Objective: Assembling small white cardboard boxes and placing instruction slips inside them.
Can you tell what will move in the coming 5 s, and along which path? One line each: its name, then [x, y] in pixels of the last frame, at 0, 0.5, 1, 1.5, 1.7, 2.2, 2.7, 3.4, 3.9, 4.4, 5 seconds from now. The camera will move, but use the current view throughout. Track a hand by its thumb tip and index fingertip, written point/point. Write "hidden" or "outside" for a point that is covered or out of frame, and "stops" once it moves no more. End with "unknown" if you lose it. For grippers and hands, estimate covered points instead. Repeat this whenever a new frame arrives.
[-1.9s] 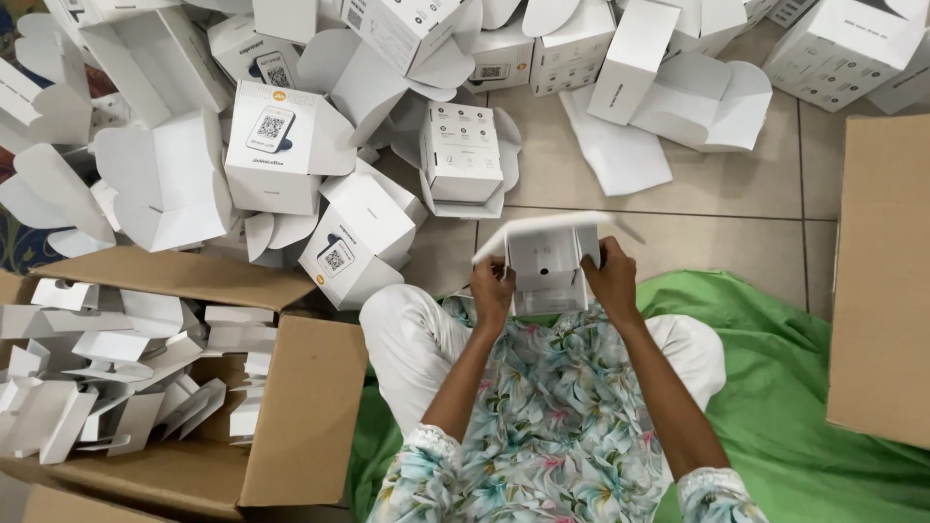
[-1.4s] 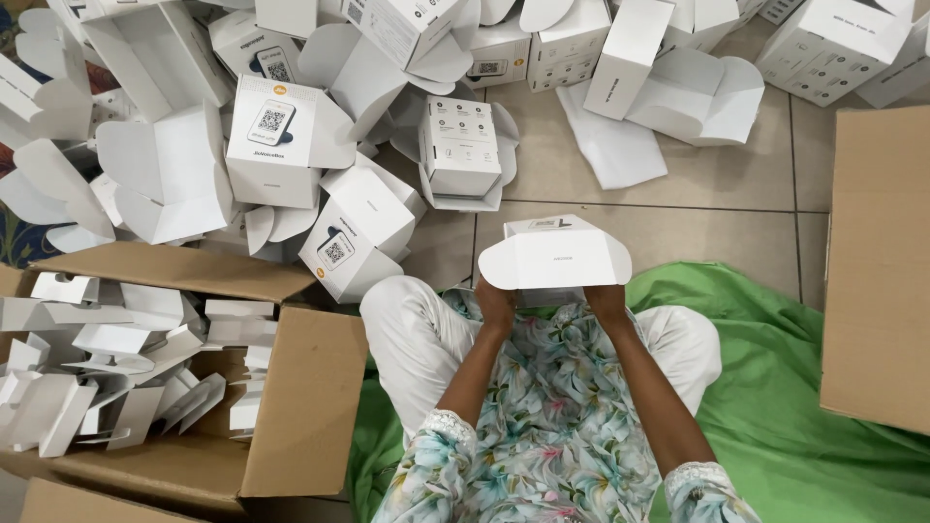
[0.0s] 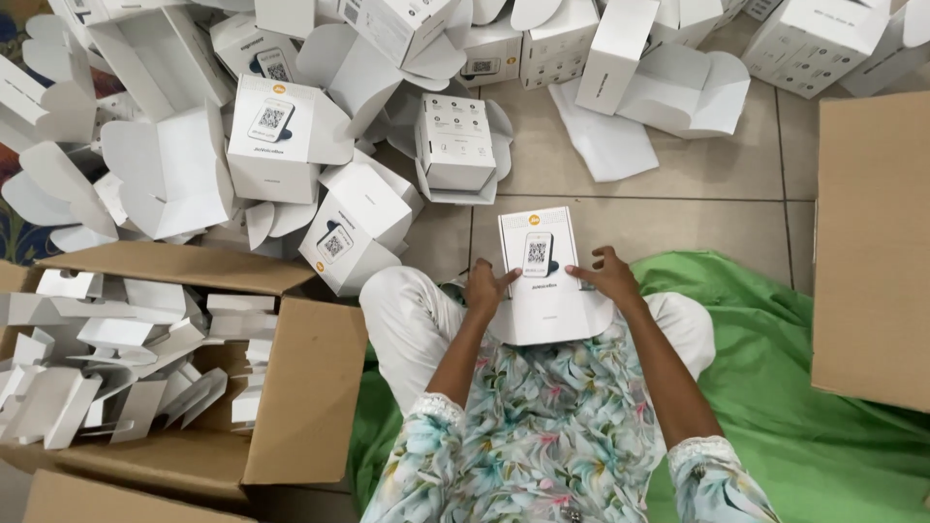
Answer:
white product box with QR code print: [543, 270] [552, 231] [549, 211] [551, 219] [551, 222] [551, 231] [547, 279] outside hidden hidden hidden
white product box with QR code print: [458, 142] [458, 142] [458, 142] [458, 142] [458, 142] [458, 142] [458, 142] [458, 142] [458, 142] [458, 142] [453, 178]
left hand: [522, 273]/[489, 269] [502, 214]/[506, 243] [516, 191]/[513, 212] [520, 235]/[502, 200] [524, 249]/[502, 191] [526, 234]/[511, 209] [516, 278]/[502, 263] [481, 339]/[486, 331] [485, 256]/[492, 246] [455, 252]/[460, 245] [446, 252]/[435, 238]
right hand: [568, 270]/[598, 255] [616, 210]/[592, 219] [584, 189]/[588, 209] [584, 225]/[589, 216] [576, 246]/[583, 182] [568, 208]/[577, 197] [574, 250]/[590, 250] outside [614, 65]/[591, 76] [486, 200]/[495, 207] [598, 167]/[594, 151]

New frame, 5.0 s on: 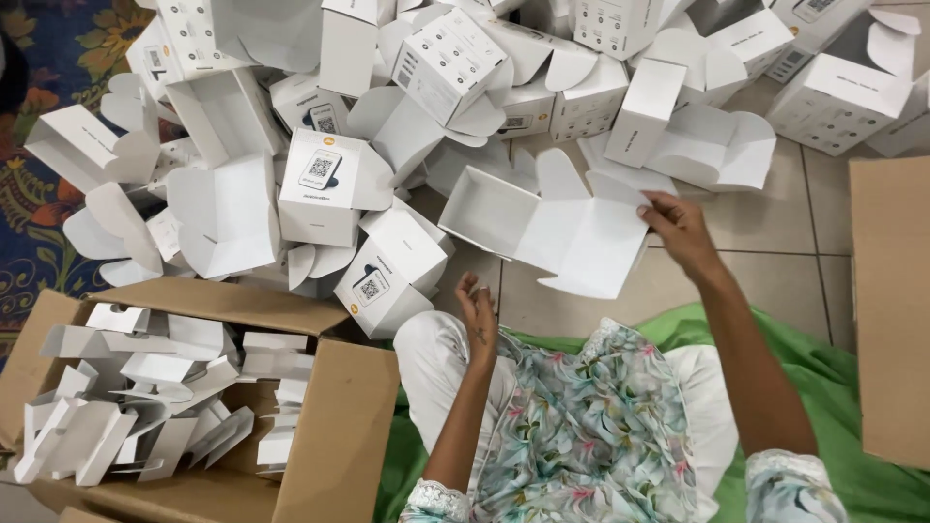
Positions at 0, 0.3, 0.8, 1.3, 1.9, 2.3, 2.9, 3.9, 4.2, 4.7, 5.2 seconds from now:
white product box with QR code print: [501, 216] [564, 266] [563, 301] [584, 277] [587, 290] [588, 279] [593, 268] stops
white leaflet with round Jio logo: hidden hidden hidden hidden hidden hidden hidden hidden [865, 369] [808, 346] [758, 344]
left hand: [486, 287]/[475, 273] [521, 291]/[471, 271] [531, 313]/[519, 293] [474, 365]/[477, 334] [393, 473]/[386, 441] [355, 412]/[348, 398] [639, 394]/[640, 383] [749, 402]/[743, 399] [829, 356]/[834, 363] [805, 349]/[789, 347] [749, 342]/[730, 330]
right hand: [642, 211]/[636, 196] [694, 161]/[679, 155] [581, 166]/[571, 156] [585, 290]/[590, 273] [581, 349]/[595, 312] [573, 332]/[580, 324] [586, 321]/[592, 299] outside [895, 430]/[892, 420] outside outside

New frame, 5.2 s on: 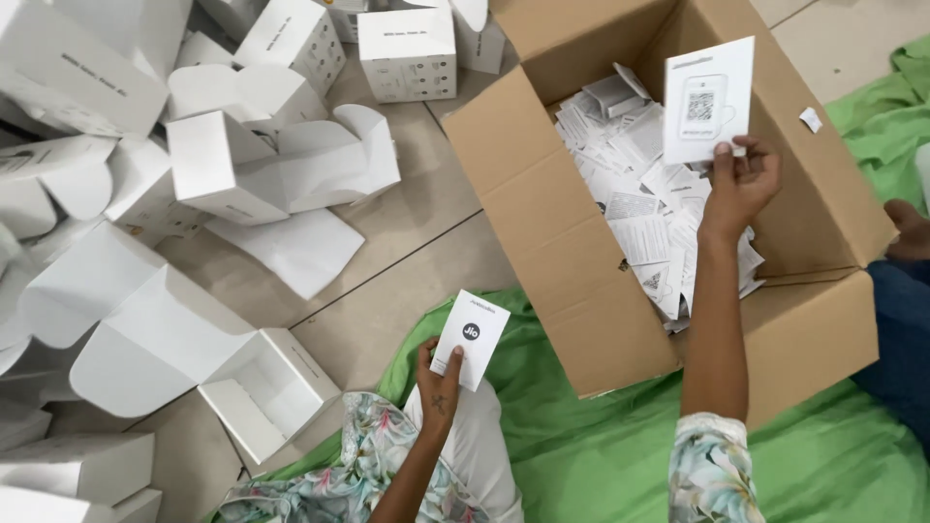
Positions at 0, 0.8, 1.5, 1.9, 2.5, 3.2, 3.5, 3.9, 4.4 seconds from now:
white leaflet with round Jio logo: [469, 338] [358, 371] hidden hidden hidden hidden hidden hidden hidden
white leaflet with QR code: [706, 100] [341, 403] [289, 389] stops
small folded white slip: hidden hidden hidden hidden hidden [468, 252] [329, 365] hidden hidden
left hand: [456, 348]/[445, 339] [324, 427]/[340, 403] [325, 418]/[295, 407] [563, 382]/[541, 335] [546, 404]/[536, 347] [535, 366]/[532, 334] [385, 423]/[379, 404] outside outside
right hand: [722, 148]/[737, 142] [357, 426]/[369, 397] [412, 344]/[418, 323] [637, 218]/[641, 216] [595, 113]/[595, 107] [473, 247]/[468, 235] [326, 364]/[318, 348] [178, 512]/[167, 497] outside

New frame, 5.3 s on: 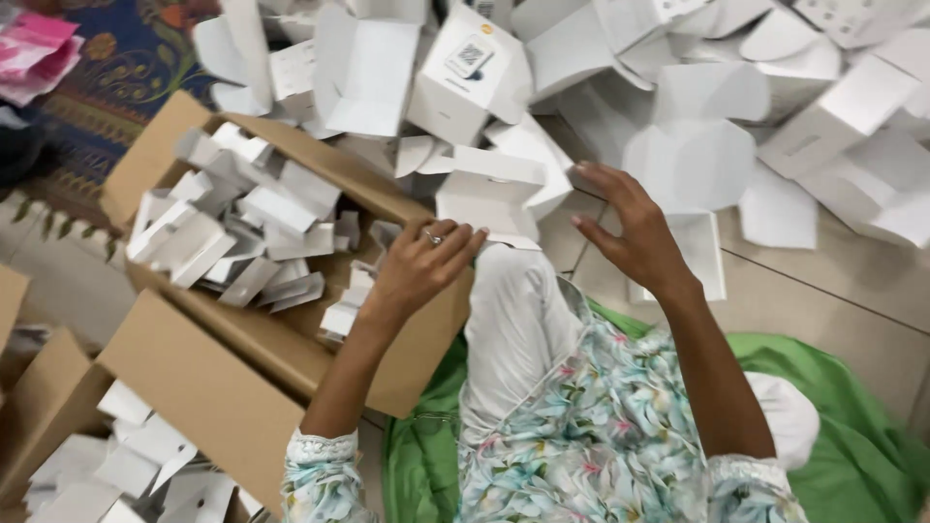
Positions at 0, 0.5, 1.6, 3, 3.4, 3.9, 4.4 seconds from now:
white product box with QR code print: [686, 250] [668, 258] [638, 271] [639, 250] stops
folded white cardboard insert: [490, 196] [697, 237] [638, 260] [642, 238] stops
white cardboard insert with round hole: hidden hidden hidden hidden hidden [166, 493] [298, 298]
left hand: [459, 249]/[481, 227] [654, 287]/[616, 250] [593, 293]/[591, 262] [542, 264]/[532, 233] outside [220, 513]/[208, 503] [256, 352]/[235, 350]
right hand: [573, 222]/[580, 168] [719, 242]/[721, 216] [653, 251]/[654, 228] [576, 239]/[580, 220] [361, 390]/[312, 367] [359, 410]/[317, 381] [424, 325]/[421, 271]

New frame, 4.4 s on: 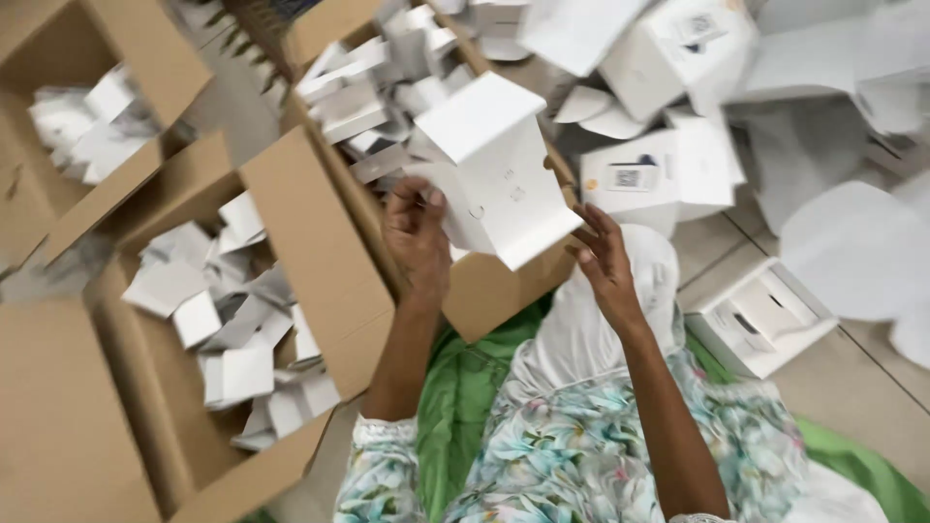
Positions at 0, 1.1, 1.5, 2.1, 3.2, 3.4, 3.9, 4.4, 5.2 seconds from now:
white product box with QR code print: [761, 317] [761, 317] [761, 317] [767, 318] [742, 323] [745, 323] [749, 330] [751, 331] [767, 326]
white cardboard insert with round hole: [494, 170] outside outside outside outside outside outside outside outside
left hand: [436, 197]/[422, 186] [730, 328]/[820, 288] [734, 314]/[823, 279] [712, 280]/[736, 268] [700, 310]/[737, 279] [694, 316]/[740, 285] [691, 324]/[736, 279] [689, 323]/[742, 283] [769, 292]/[766, 228]
right hand: [571, 256]/[584, 210] [803, 391]/[874, 350] [800, 373]/[861, 338] [785, 351]/[864, 334] [783, 361]/[827, 318] [766, 365]/[810, 324] [760, 368]/[801, 326] [768, 360]/[808, 350] [856, 333]/[882, 355]

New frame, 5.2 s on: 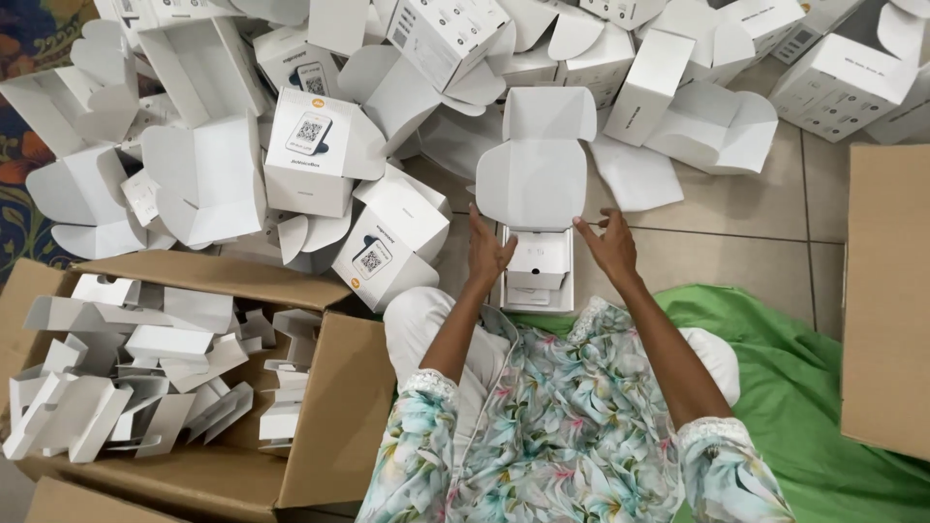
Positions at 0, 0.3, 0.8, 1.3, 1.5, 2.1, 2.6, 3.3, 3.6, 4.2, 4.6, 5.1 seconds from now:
white product box with QR code print: [538, 263] [532, 267] [538, 274] [542, 268] [544, 265] [570, 265] [567, 275] [553, 258] [553, 269] [559, 273] [567, 256] [569, 235]
left hand: [518, 240]/[471, 206] [501, 226]/[475, 201] [498, 279]/[492, 264] [499, 278]/[496, 254] [511, 272]/[492, 241] [521, 250]/[493, 256] [500, 275]/[506, 276] [519, 206]/[511, 226] [531, 258]/[503, 244] [538, 284]/[519, 261] [527, 223]/[528, 231] [537, 217]/[537, 198]
right hand: [577, 224]/[606, 221] [564, 215]/[573, 214] [561, 272]/[565, 266] [564, 276]/[563, 271] [569, 279]/[567, 274] [650, 233]/[644, 218] [654, 240]/[621, 261] [603, 252]/[587, 284] [576, 278]/[576, 297] [593, 281]/[598, 271] [649, 216]/[614, 224] [604, 223]/[600, 216]

